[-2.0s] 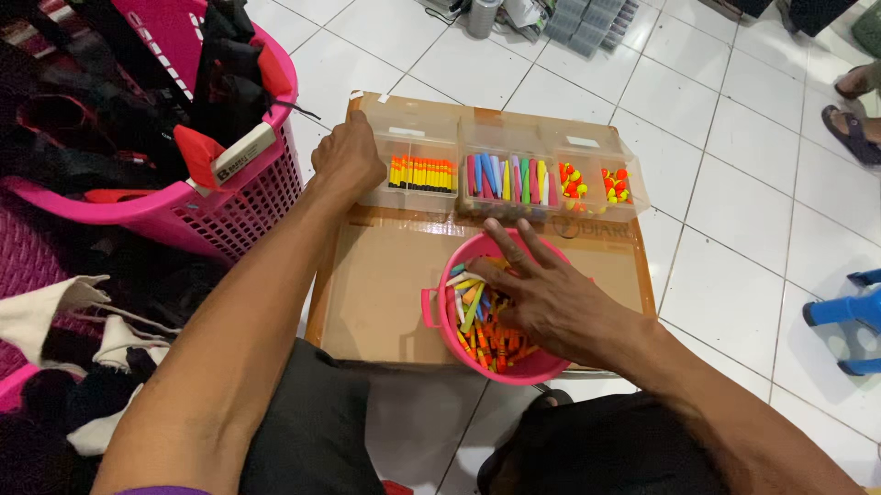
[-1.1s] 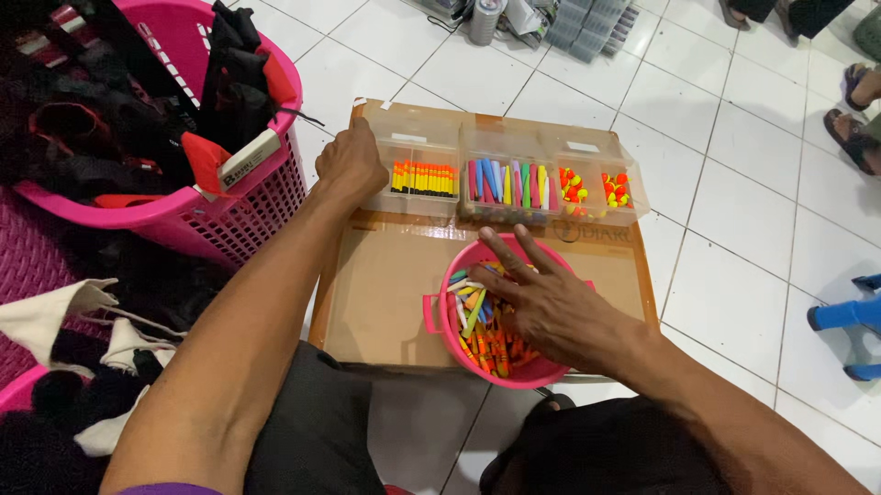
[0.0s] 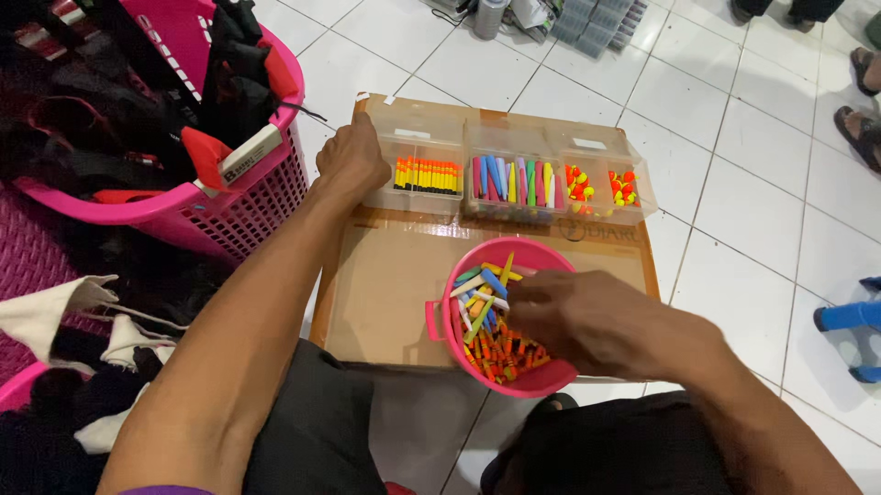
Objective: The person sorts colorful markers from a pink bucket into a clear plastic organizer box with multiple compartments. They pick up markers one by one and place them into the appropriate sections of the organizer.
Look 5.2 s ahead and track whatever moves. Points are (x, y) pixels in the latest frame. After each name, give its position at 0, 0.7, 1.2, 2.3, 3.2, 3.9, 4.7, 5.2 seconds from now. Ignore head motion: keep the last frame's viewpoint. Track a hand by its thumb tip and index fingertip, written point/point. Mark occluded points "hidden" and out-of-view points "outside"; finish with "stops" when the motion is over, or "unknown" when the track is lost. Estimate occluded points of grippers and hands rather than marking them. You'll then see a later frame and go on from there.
orange and yellow marker with black tip: hidden (441, 138) (385, 158) hidden hidden hidden hidden hidden
orange and yellow marker with black tip: hidden hidden hidden hidden hidden hidden (513, 270) (437, 147)
left hand: (369, 165)/(363, 133) (365, 129)/(358, 129) (360, 135)/(360, 137) (375, 164)/(364, 131) (372, 162)/(367, 137) (371, 161)/(369, 136) (377, 168)/(368, 135) (371, 163)/(364, 131)
right hand: (532, 329)/(540, 341) (442, 148)/(437, 142) (397, 133)/(399, 139) (475, 202)/(477, 211) (533, 335)/(531, 340) (532, 339)/(539, 342) (520, 267)/(521, 271) (439, 152)/(436, 139)

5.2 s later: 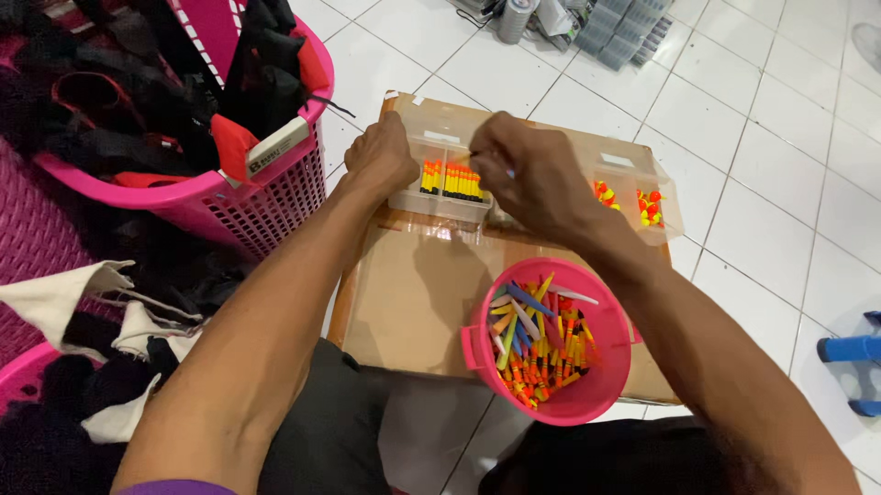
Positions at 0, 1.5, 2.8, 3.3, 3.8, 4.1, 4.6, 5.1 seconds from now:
orange and yellow marker with black tip: hidden hidden hidden hidden hidden (554, 337) (510, 234) (421, 176)
right hand: (475, 161)/(474, 147) (480, 211)/(483, 212) (548, 357)/(554, 366) (556, 368)/(574, 378) (558, 392)/(580, 394) (577, 334)/(554, 329) (516, 220)/(507, 206) (429, 165)/(422, 169)

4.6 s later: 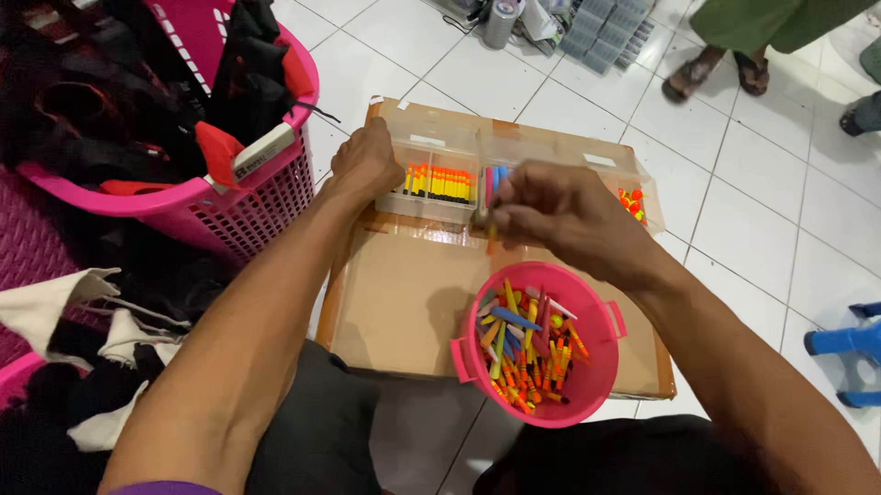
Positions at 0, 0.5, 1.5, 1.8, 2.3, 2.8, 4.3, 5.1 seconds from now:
orange and yellow marker with black tip: (491, 232) (406, 179) hidden hidden hidden hidden hidden hidden
left hand: (386, 169)/(380, 143) (393, 167)/(381, 138) (391, 165)/(382, 138) (400, 172)/(385, 141) (387, 169)/(383, 137) (390, 166)/(382, 144) (389, 165)/(381, 112) (390, 162)/(384, 143)
right hand: (497, 218)/(488, 205) (414, 167)/(407, 171) (420, 153)/(420, 156) (463, 189)/(465, 193) (502, 203)/(497, 206) (505, 209)/(497, 207) (531, 346)/(524, 336) (541, 346)/(531, 343)

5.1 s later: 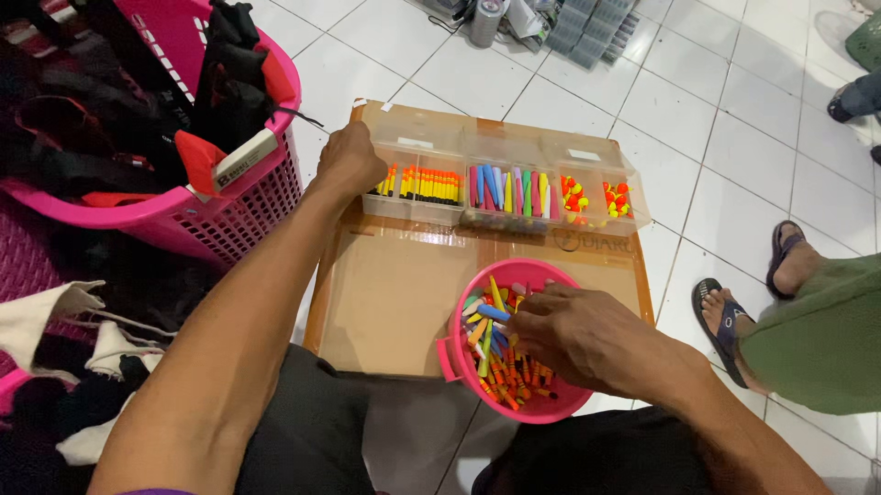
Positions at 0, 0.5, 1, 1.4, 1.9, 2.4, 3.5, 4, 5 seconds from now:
left hand: (373, 167)/(367, 147) (370, 168)/(364, 147) (368, 169)/(364, 147) (370, 175)/(366, 152) (382, 169)/(370, 149) (396, 175)/(371, 140) (400, 178)/(366, 123) (384, 170)/(359, 120) (399, 176)/(362, 127)

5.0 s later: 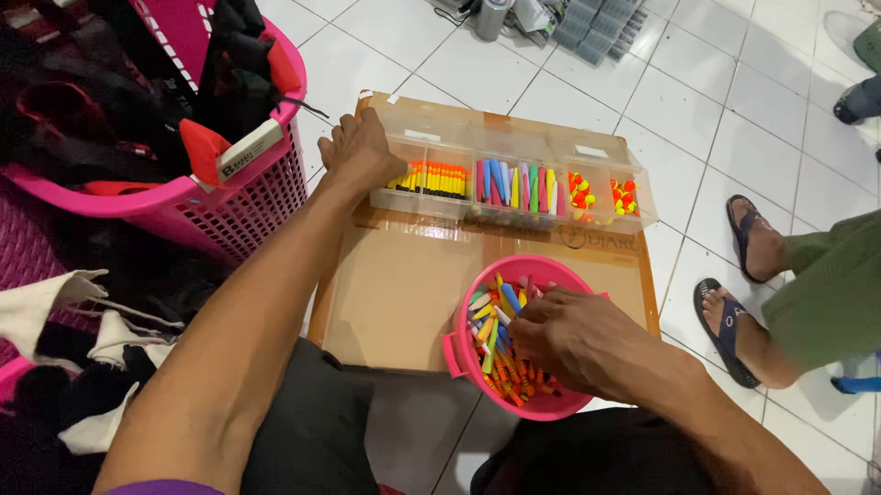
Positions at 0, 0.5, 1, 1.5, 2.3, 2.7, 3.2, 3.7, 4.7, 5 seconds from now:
left hand: (405, 168)/(368, 118) (418, 181)/(377, 132) (416, 180)/(378, 133) (381, 150)/(370, 139) (372, 160)/(373, 167) (372, 160)/(376, 170) (373, 160)/(376, 168) (373, 158)/(376, 167) (370, 157)/(375, 170) (369, 157)/(371, 163)
right hand: (528, 350)/(529, 348) (523, 356)/(530, 353) (522, 355)/(529, 355) (515, 352)/(523, 344) (401, 186)/(382, 133) (399, 192)/(377, 130) (397, 187)/(376, 130) (412, 165)/(398, 119) (401, 169)/(389, 124) (410, 148)/(399, 111)

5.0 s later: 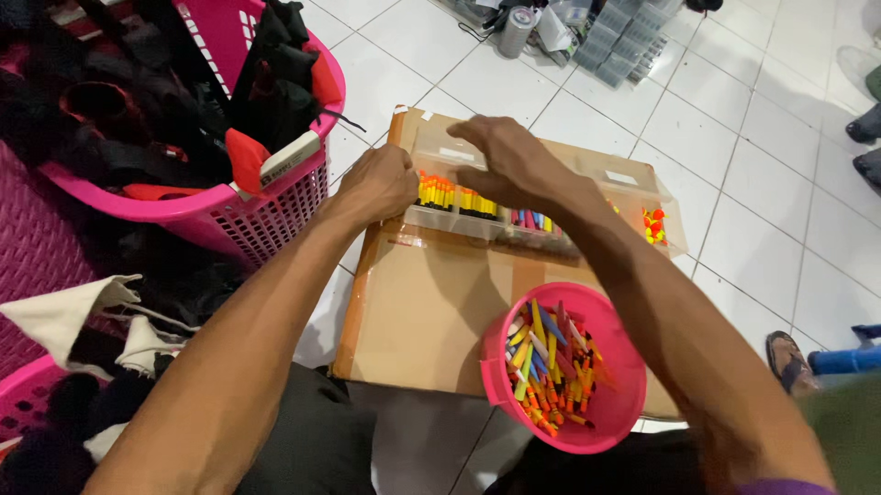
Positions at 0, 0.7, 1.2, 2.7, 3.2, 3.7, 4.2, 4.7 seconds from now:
left hand: (411, 176)/(409, 180) (414, 179)/(400, 185) (425, 176)/(405, 194) (422, 183)/(426, 175) (435, 173)/(419, 177) (427, 189)/(432, 162) (417, 196)/(449, 128) (409, 198)/(444, 151)
right hand: (456, 171)/(446, 133) (552, 375)/(526, 320) (556, 383)/(546, 362) (580, 355)/(560, 348) (575, 353)/(557, 345) (577, 357)/(558, 342) (575, 357)/(557, 344) (575, 358)/(551, 342)

